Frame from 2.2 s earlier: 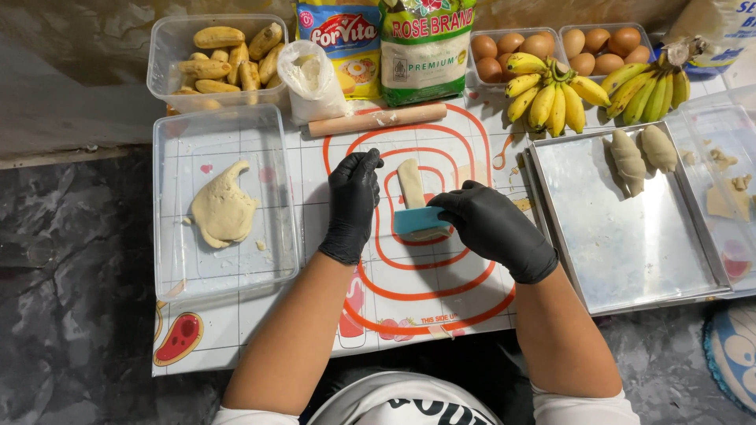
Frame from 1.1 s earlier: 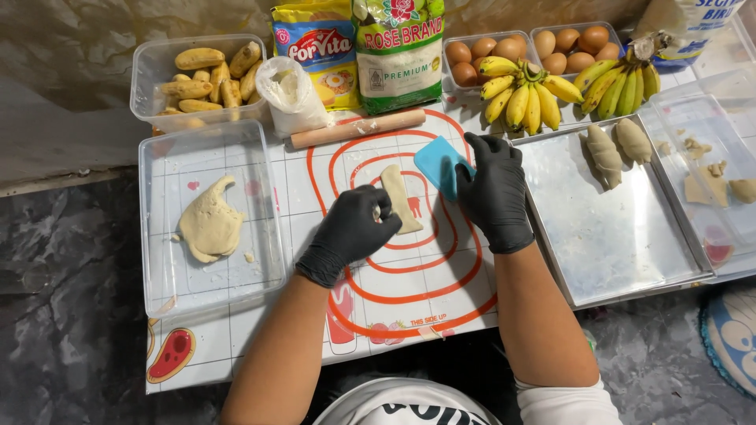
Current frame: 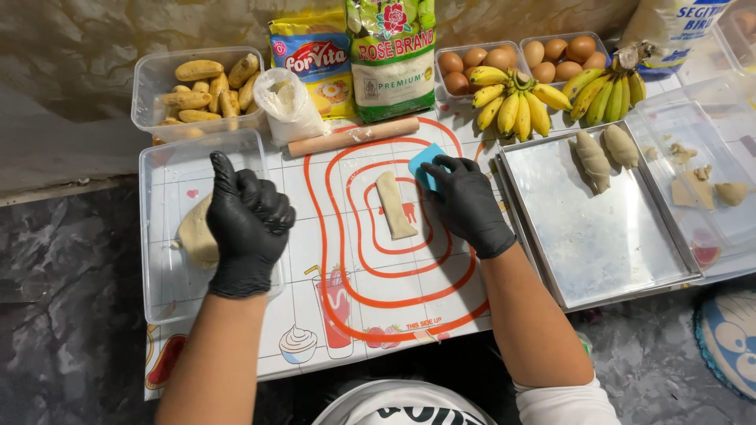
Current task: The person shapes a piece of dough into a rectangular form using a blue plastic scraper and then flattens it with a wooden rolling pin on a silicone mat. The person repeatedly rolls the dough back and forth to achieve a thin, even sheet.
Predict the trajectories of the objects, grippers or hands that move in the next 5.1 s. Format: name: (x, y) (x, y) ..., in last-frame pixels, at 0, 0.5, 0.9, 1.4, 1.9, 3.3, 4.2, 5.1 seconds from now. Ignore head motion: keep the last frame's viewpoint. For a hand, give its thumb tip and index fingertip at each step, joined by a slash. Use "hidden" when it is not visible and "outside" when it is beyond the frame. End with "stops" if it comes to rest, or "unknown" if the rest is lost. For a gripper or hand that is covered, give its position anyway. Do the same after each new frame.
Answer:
blue plastic scraper: (430, 168) (465, 154) (465, 154) (465, 154) (455, 146) (355, 97) (359, 145) (438, 73)
wooden rolling pin: (353, 137) (353, 137) (356, 143) (391, 150) (355, 134) (354, 154) (364, 136) (362, 140)
small dough offcut: (309, 222) (273, 225) (245, 227) (257, 256) stops
left hand: (215, 154)/(248, 204) (237, 189)/(242, 215) (248, 230)/(244, 210) (374, 193)/(358, 188) (365, 185)/(362, 176) (368, 179)/(373, 190) (364, 186)/(369, 173) (376, 184)/(353, 165)
right hand: (429, 193)/(420, 166) (410, 157)/(396, 131) (392, 147)/(389, 135) (450, 145)/(467, 105) (445, 180)/(465, 141) (380, 112)/(369, 79) (389, 145)/(362, 119) (455, 103)/(460, 66)

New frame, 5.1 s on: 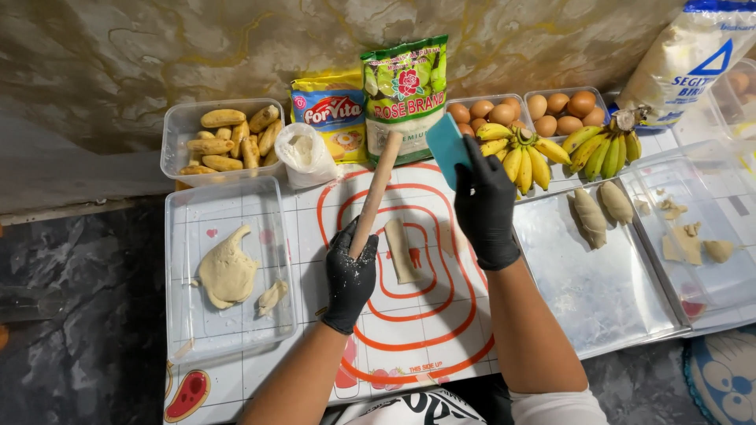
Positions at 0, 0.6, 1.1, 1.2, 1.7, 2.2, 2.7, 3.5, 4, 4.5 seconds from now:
blue plastic scraper: (450, 151) (463, 207) stops
wooden rolling pin: (376, 195) (399, 239) (399, 241) (400, 249) (403, 263) (405, 270) (404, 273) (404, 260) (404, 265) (405, 286)
left hand: (388, 234)/(366, 214) (387, 243)/(377, 249) (377, 250)/(371, 224) (382, 269)/(374, 237) (389, 293)/(377, 257) (391, 301)/(378, 259) (393, 308)/(382, 264) (391, 270)/(376, 236) (380, 277)/(376, 258) (389, 312)/(382, 271)
right hand: (464, 168)/(469, 138) (450, 224)/(429, 188) (433, 263)/(420, 223) (438, 268)/(423, 235) (437, 283)/(427, 247) (433, 295)/(429, 253) (431, 297)/(430, 255) (422, 265)/(428, 227) (436, 266)/(428, 249) (428, 295)/(422, 256)

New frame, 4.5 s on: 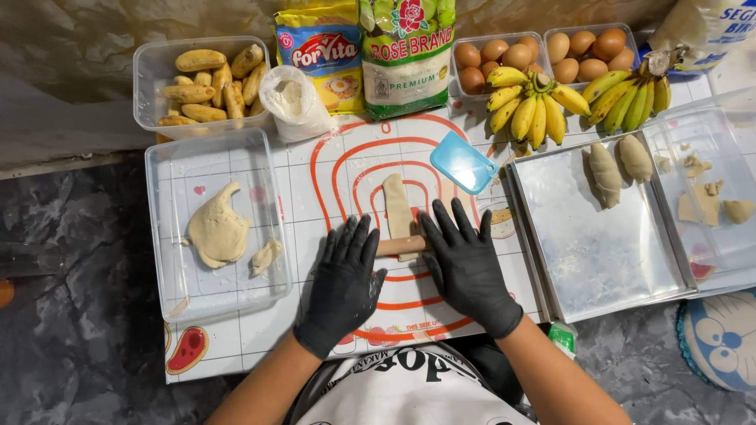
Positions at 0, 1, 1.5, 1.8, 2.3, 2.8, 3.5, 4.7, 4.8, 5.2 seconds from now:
blue plastic scraper: (463, 163) (463, 163) (463, 163) (463, 163) (463, 163) (463, 163) (463, 163) (463, 163) (469, 148) (466, 136)
wooden rolling pin: (400, 246) (402, 261) (402, 265) (403, 245) (399, 228) (399, 209) (404, 237) (389, 203) stops
left hand: (383, 272)/(377, 230) (385, 300)/(377, 247) (393, 304)/(380, 247) (396, 268)/(378, 213) (396, 217)/(366, 168) (391, 182)/(355, 140) (407, 247)/(383, 196) (385, 237)/(363, 188) stops
right hand: (425, 255)/(419, 215) (423, 289)/(429, 241) (425, 285)/(430, 238) (416, 251)/(424, 204) (409, 206)/(425, 165) (408, 168)/(432, 129) (416, 224)/(435, 182) (404, 166)/(417, 127) (402, 158)/(415, 118) (406, 158)/(434, 130)

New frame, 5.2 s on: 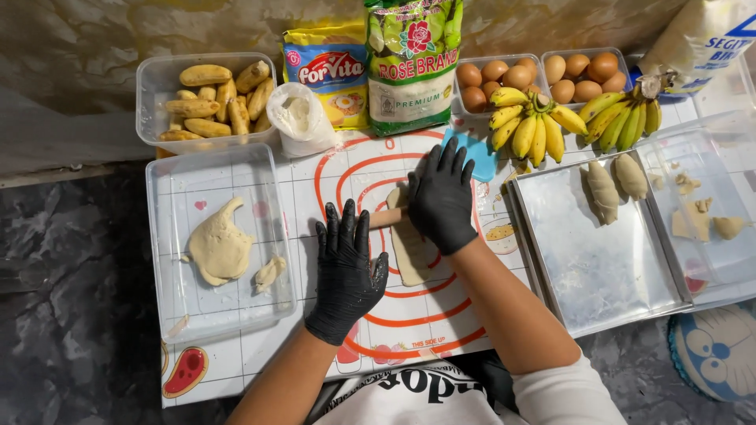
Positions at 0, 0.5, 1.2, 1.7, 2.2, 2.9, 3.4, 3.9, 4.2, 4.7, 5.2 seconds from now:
wooden rolling pin: (392, 216) (392, 213) (398, 210) (399, 208) (400, 207) (398, 197) (399, 197) (397, 201) (400, 214) (402, 220) (401, 224)
right hand: (409, 177)/(437, 149) (414, 169)/(436, 143) (396, 244)/(390, 204) (392, 244)/(391, 198) (391, 246)/(392, 199) (385, 224)/(394, 180) (387, 219)/(393, 176) (389, 222)/(391, 182) (407, 256)/(391, 208) (416, 265)/(393, 214) (416, 277)/(393, 220)

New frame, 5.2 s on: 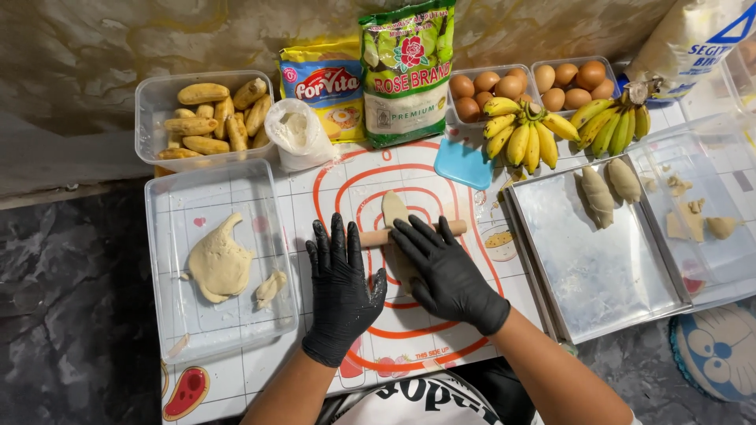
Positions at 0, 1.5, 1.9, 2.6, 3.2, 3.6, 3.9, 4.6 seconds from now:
wooden rolling pin: (398, 235) (402, 255) (400, 250) (400, 255) (401, 248) (406, 264) (407, 278) (409, 274)
left hand: (379, 274)/(353, 227) (381, 277)/(355, 226) (382, 276)/(357, 229) (387, 276)/(364, 228) (392, 276)/(367, 229) (396, 292)/(372, 247) (396, 316)/(376, 266) (398, 318)/(376, 255)
right hand: (414, 287)/(390, 231) (432, 306)/(400, 253) (426, 292)/(397, 238) (430, 299)/(402, 239) (422, 260)/(411, 205) (434, 279)/(427, 230) (442, 310)/(431, 250) (439, 306)/(434, 244)

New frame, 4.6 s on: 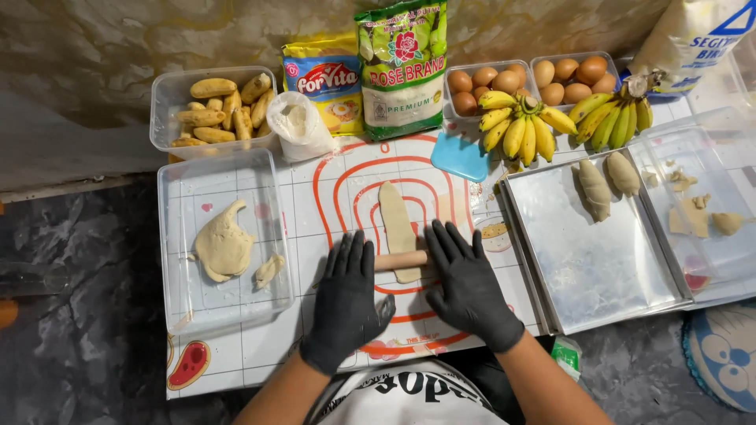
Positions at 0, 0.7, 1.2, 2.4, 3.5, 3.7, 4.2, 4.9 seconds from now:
wooden rolling pin: (400, 260) (401, 253) (403, 261) (407, 292) (408, 271) (406, 266) (398, 209) (386, 188)
left hand: (390, 303)/(368, 240) (388, 280)/(369, 227) (391, 286)/(373, 235) (395, 336)/(381, 275) (372, 285)/(384, 265) (373, 285)/(380, 256) (368, 266)/(341, 218) (371, 270)/(342, 219)
right hand: (430, 292)/(425, 231) (428, 271)/(421, 219) (428, 278)/(428, 227) (434, 330)/(435, 272) (441, 276)/(430, 259) (436, 269)/(422, 250) (373, 170)/(381, 126) (369, 123)/(366, 97)

